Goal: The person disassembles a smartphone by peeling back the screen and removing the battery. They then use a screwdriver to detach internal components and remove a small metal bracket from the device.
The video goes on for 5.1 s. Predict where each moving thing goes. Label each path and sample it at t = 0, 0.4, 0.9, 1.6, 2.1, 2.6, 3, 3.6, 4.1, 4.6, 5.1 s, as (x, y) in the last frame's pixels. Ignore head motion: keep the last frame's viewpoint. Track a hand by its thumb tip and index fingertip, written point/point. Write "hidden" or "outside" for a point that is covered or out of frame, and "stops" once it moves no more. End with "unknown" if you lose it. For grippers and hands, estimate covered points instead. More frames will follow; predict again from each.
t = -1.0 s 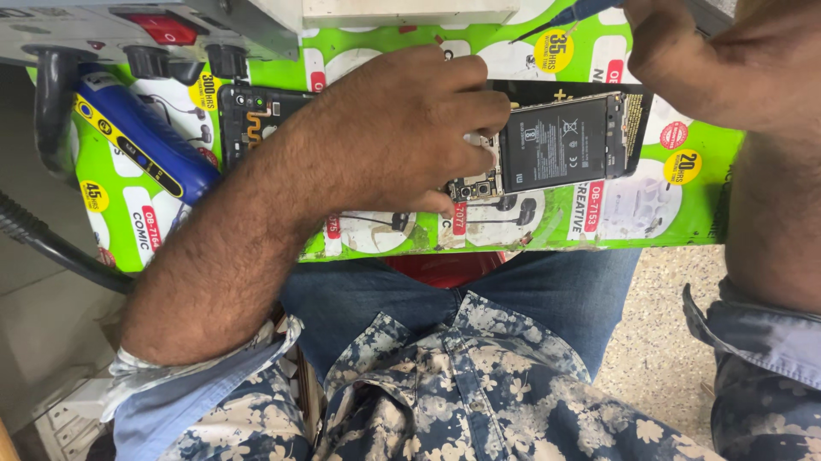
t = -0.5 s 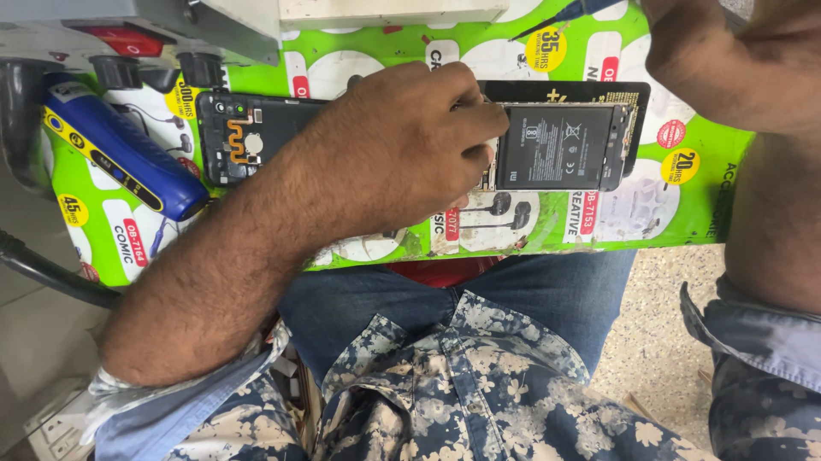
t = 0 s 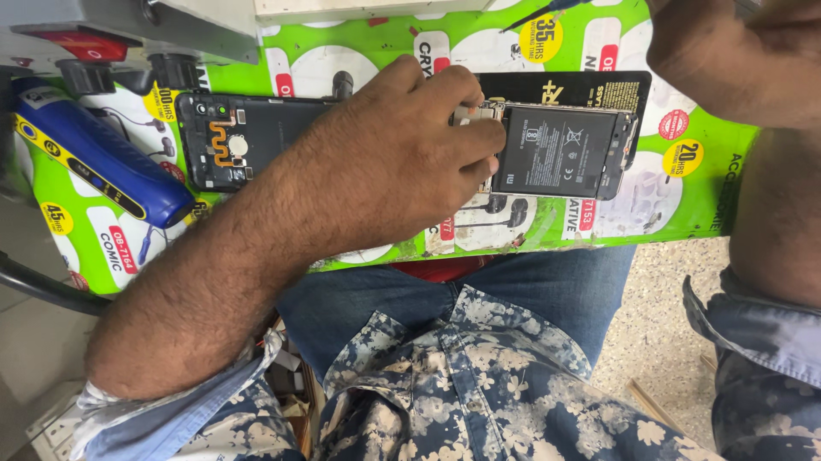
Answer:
opened smartphone with exposed battery: (539, 150) (542, 153) (539, 158) (532, 171) (524, 144) (515, 133) (522, 140) (514, 131) (515, 130) (519, 164) (529, 148)
blue precision screwdriver: (579, 14) (584, 25) (530, 140) (515, 149) hidden hidden hidden hidden hidden hidden outside
left hand: (454, 178)/(474, 159) (451, 182)/(456, 166) (457, 192)/(467, 158) (451, 194)/(462, 164) (453, 205)/(460, 170) (460, 213)/(442, 193) (467, 205)/(451, 185) (467, 205)/(456, 182) (463, 204)/(455, 185) (453, 204)/(455, 188) (267, 135)/(246, 124)

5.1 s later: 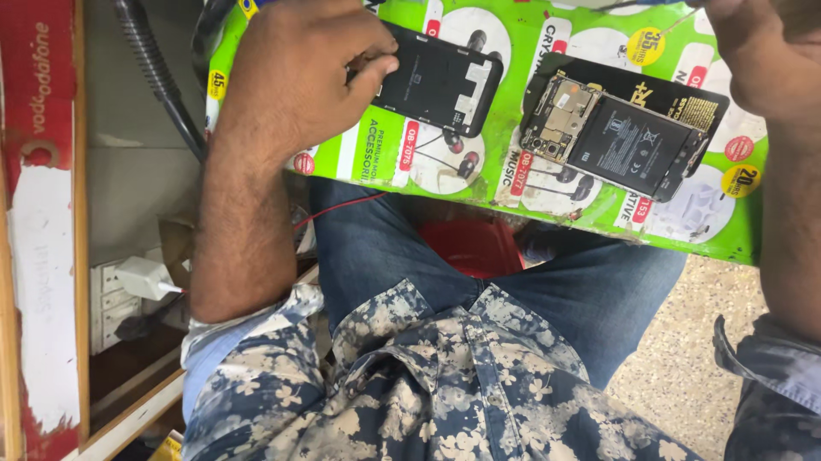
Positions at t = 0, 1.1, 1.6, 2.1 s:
left hand: (399, 75)/(387, 59) (517, 37)/(515, 35) unknown

